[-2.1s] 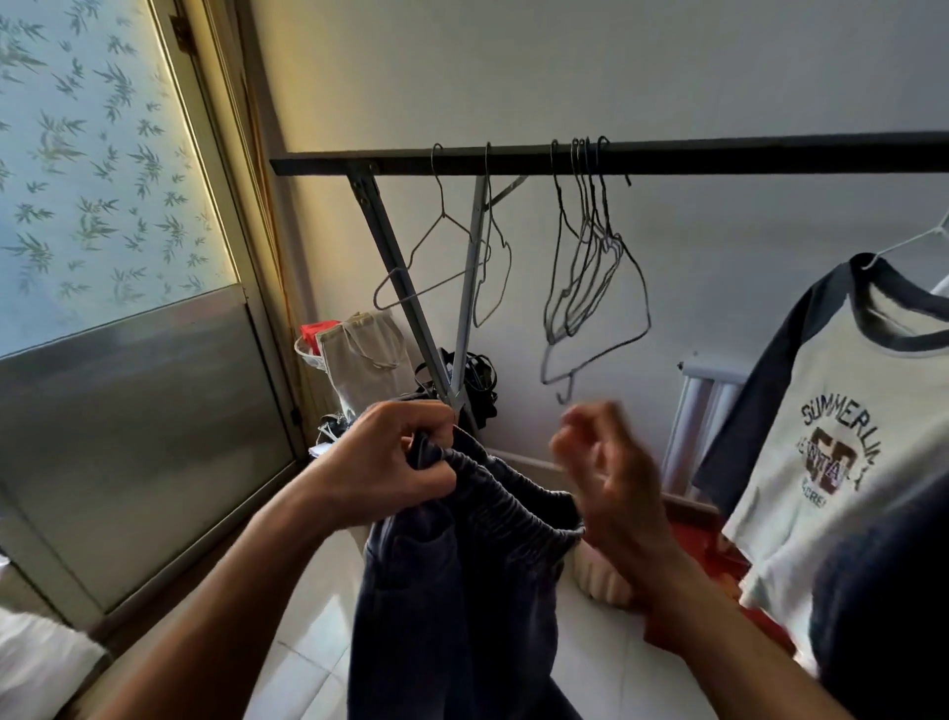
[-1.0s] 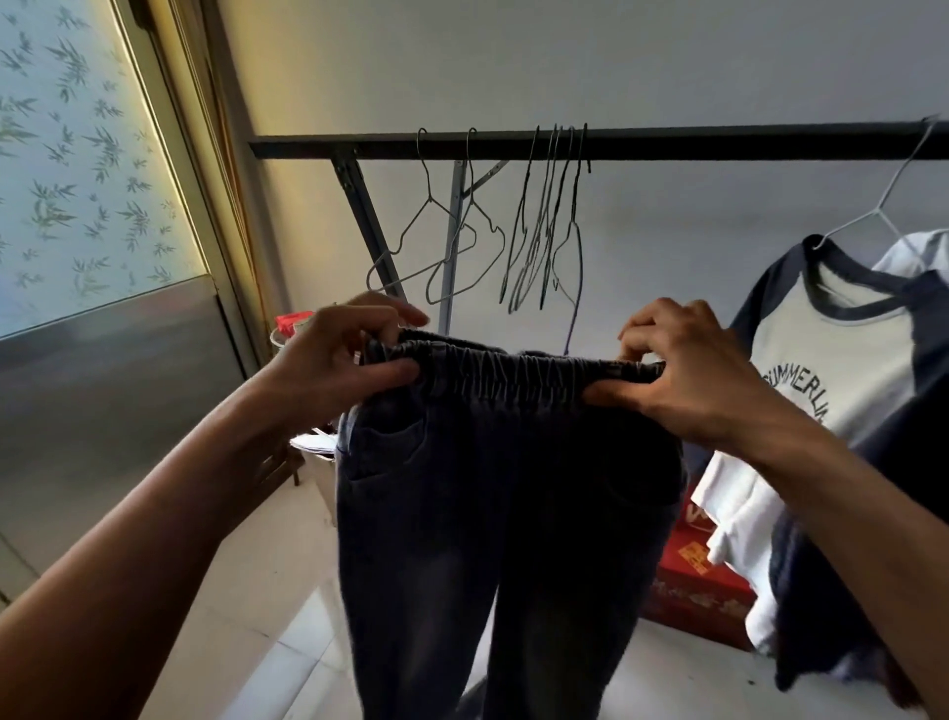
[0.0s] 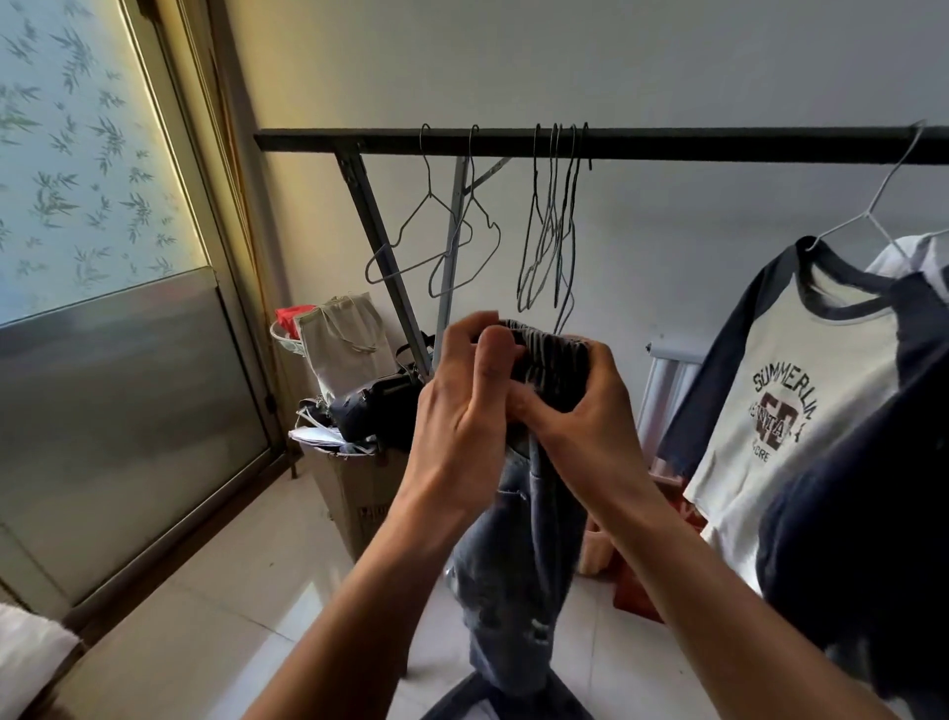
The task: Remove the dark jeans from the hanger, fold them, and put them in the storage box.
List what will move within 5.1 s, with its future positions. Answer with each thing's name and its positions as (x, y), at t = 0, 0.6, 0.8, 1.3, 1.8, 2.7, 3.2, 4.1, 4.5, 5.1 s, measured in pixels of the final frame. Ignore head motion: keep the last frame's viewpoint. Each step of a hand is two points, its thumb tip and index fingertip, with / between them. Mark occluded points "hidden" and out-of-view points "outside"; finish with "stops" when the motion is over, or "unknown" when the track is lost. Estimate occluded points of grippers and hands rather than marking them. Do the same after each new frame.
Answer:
dark denim jeans: (519, 512) (518, 514) (515, 519) (553, 503) (623, 450) (621, 478) (587, 516) (550, 517) (554, 548) (550, 518)
left hand: (505, 328)/(522, 312) (480, 372)/(492, 394) (481, 353)/(498, 383) (476, 407)/(500, 417) (502, 456)/(538, 473) (500, 476)/(504, 450) (501, 484)/(501, 487) (479, 449)/(477, 405) (468, 418)/(474, 398) (465, 431)/(481, 389)
right hand: (505, 375)/(541, 346) (587, 323)/(573, 307) (585, 404)/(546, 416) (629, 387)/(594, 364) (714, 354)/(660, 332) (726, 366)/(675, 348) (708, 376)/(675, 375) (611, 482)/(594, 449) (617, 435)/(614, 445) (629, 427)/(655, 353)

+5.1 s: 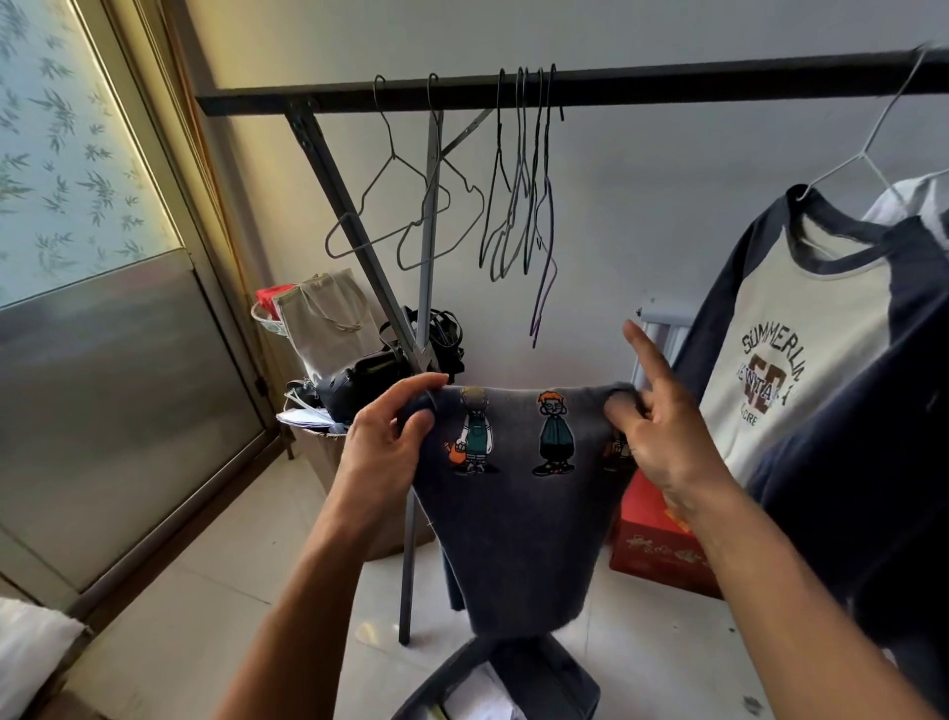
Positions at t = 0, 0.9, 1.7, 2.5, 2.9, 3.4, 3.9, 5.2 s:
dark denim jeans: (522, 497) (510, 478) (487, 548) (478, 484) (471, 472) (430, 520) (429, 498) (368, 453)
left hand: (430, 412)/(444, 366) (427, 420)/(420, 414) (487, 393)/(475, 396) (429, 425)/(388, 384) (413, 531)/(445, 507) (383, 500)/(379, 475) (384, 506)/(343, 431) (386, 455)/(382, 468)
right hand: (605, 399)/(631, 319) (595, 398)/(606, 402) (541, 417)/(540, 416) (515, 409)/(500, 397) (533, 384)/(510, 381) (479, 457)/(458, 442) (467, 455)/(495, 394) (396, 475)/(388, 431)

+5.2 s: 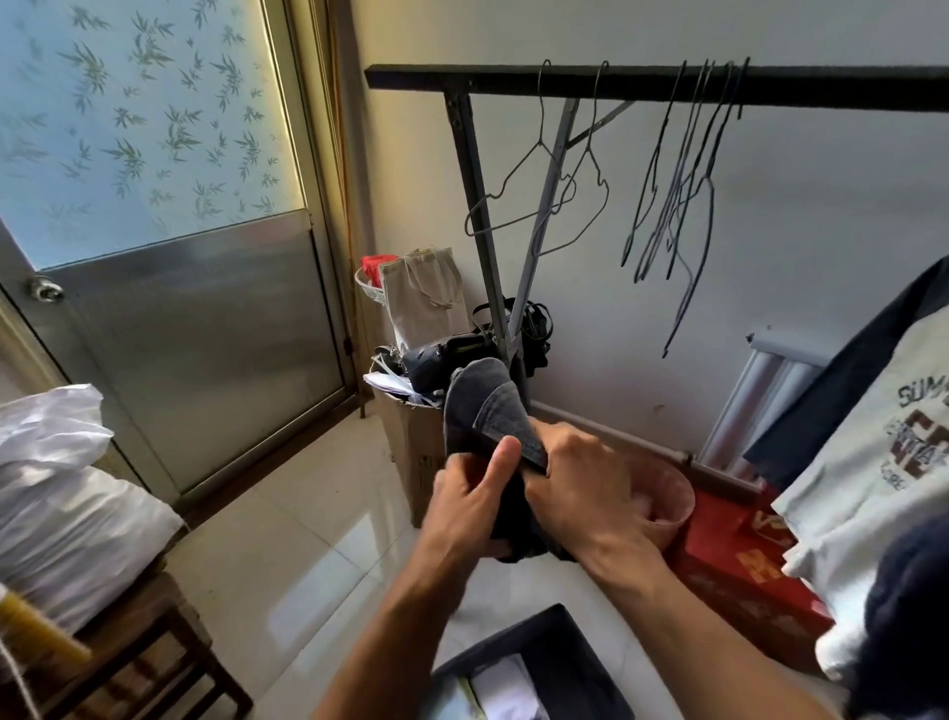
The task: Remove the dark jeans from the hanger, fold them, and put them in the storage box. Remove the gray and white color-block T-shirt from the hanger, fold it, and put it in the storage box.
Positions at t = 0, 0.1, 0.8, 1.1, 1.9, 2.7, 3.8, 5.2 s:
dark denim jeans: (492, 430) (456, 427) (458, 508) (510, 516) (493, 604) (515, 690) (503, 683) hidden
left hand: (513, 437)/(492, 447) (489, 432)/(480, 440) (407, 472)/(431, 471) (464, 473)/(475, 484) (456, 595)/(456, 597) (490, 713)/(486, 698) (493, 683)/(489, 683) (568, 447)/(581, 442)
right hand: (511, 457)/(506, 413) (467, 474)/(477, 415) (504, 432)/(468, 468) (539, 457)/(520, 483) (509, 576)/(506, 581) (532, 673)/(526, 672) (523, 667)/(530, 659) (656, 458)/(637, 454)

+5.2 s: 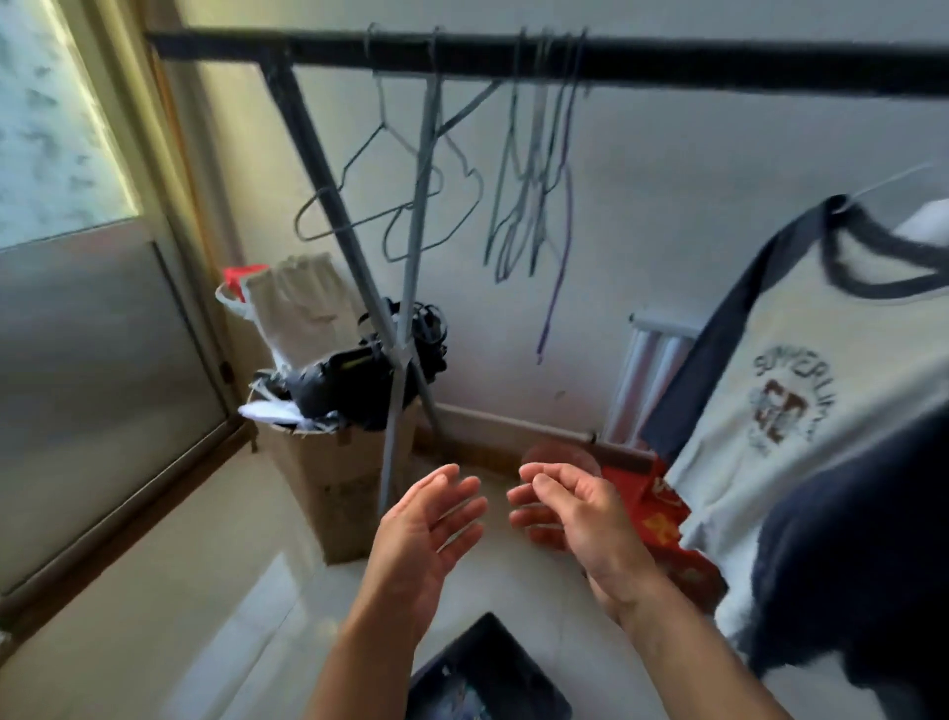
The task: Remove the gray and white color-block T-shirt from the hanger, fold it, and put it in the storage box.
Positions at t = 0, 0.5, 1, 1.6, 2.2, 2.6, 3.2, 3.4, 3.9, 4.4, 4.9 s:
gray and white color-block T-shirt: (793, 416) (793, 416) (830, 415) (845, 448) (788, 577) (782, 574) (690, 551) (644, 527) (533, 538) (532, 522) (559, 511)
light gray wire hanger: (922, 168) (922, 168) (937, 164) (878, 195) (879, 293) (890, 283) (783, 267) (652, 230) (672, 287) (740, 233) (789, 199)
left hand: (451, 477)/(466, 467) (586, 450)/(602, 443) (641, 439)/(654, 431) (662, 373)/(692, 363) (649, 369)/(668, 349) (634, 343)/(661, 337) (673, 266)/(709, 279) (578, 251)/(598, 262) (559, 320)/(575, 332) (522, 310)/(542, 318) (552, 296)/(568, 306)
right hand: (544, 474)/(525, 473) (882, 308)/(854, 311) outside outside outside outside outside outside outside outside outside

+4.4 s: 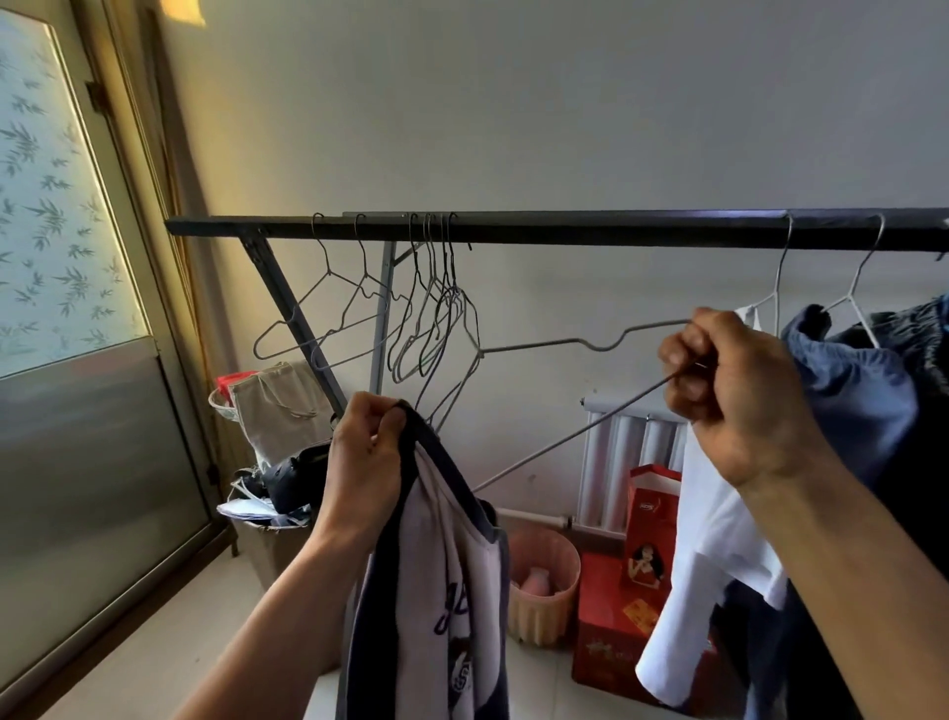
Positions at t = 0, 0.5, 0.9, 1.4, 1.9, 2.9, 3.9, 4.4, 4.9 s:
gray and white color-block T-shirt: (430, 579) (448, 566) (384, 550) (380, 560) (388, 572) (422, 593) (439, 627) (462, 630) (457, 658)
light gray wire hanger: (482, 353) (504, 334) (552, 228) (535, 283) (539, 290) stops
left hand: (392, 404)/(401, 408) (407, 393)/(415, 400) (398, 401)/(409, 406) (406, 380)/(413, 383) (409, 386)/(418, 384) (284, 427)/(307, 439) (347, 458)/(341, 478) (437, 451)/(443, 464) (411, 429)/(463, 454)
right hand: (685, 316)/(704, 349) (723, 297)/(739, 331) (691, 260)/(660, 291) (554, 330)/(533, 361) (445, 507)/(444, 479) (523, 456)/(534, 460) (539, 432)/(546, 456) (454, 449)/(463, 462) (428, 463)/(438, 458)

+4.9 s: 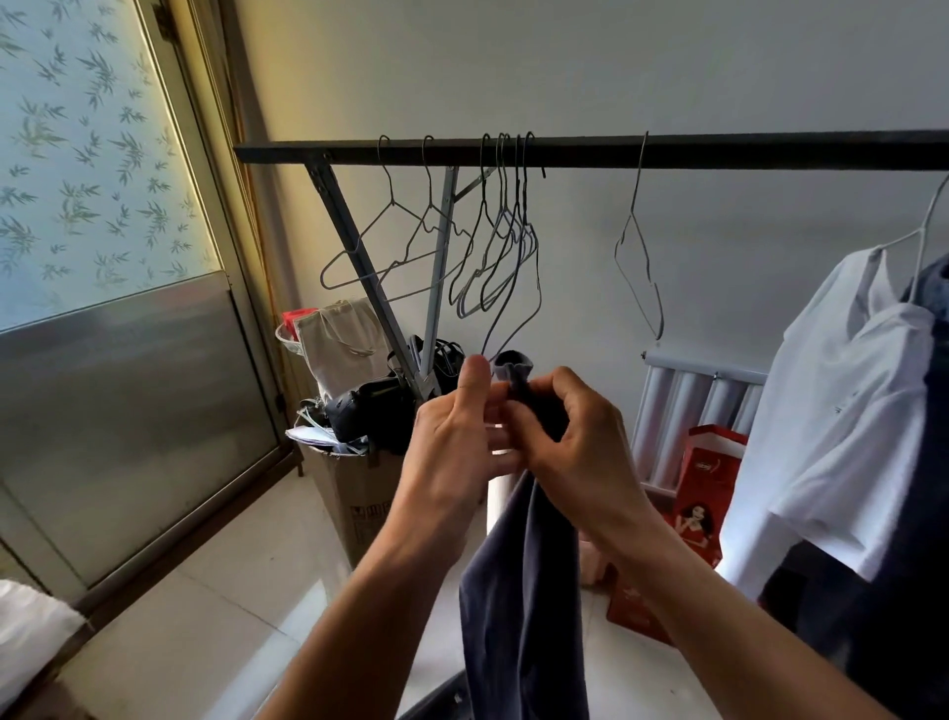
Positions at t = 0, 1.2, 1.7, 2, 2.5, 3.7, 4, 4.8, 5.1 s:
gray and white color-block T-shirt: (526, 586) (464, 523) (483, 497) (488, 498) (465, 499) (466, 488) (485, 489) (519, 468) (525, 501)
left hand: (486, 359)/(540, 389) (539, 356)/(503, 351) (535, 319)/(505, 319) (545, 318)/(513, 321) (519, 311)/(486, 318) (524, 268)/(497, 319) (527, 250)/(483, 302) (416, 242)/(451, 255) (480, 393)/(509, 426)
right hand: (501, 395)/(510, 393) (525, 421)/(527, 428) (556, 444)/(550, 466) (554, 417)/(545, 431) (520, 412)/(495, 411) (518, 404)/(497, 401) (540, 368)/(494, 413) (555, 349)/(531, 364) (565, 340)/(532, 349)

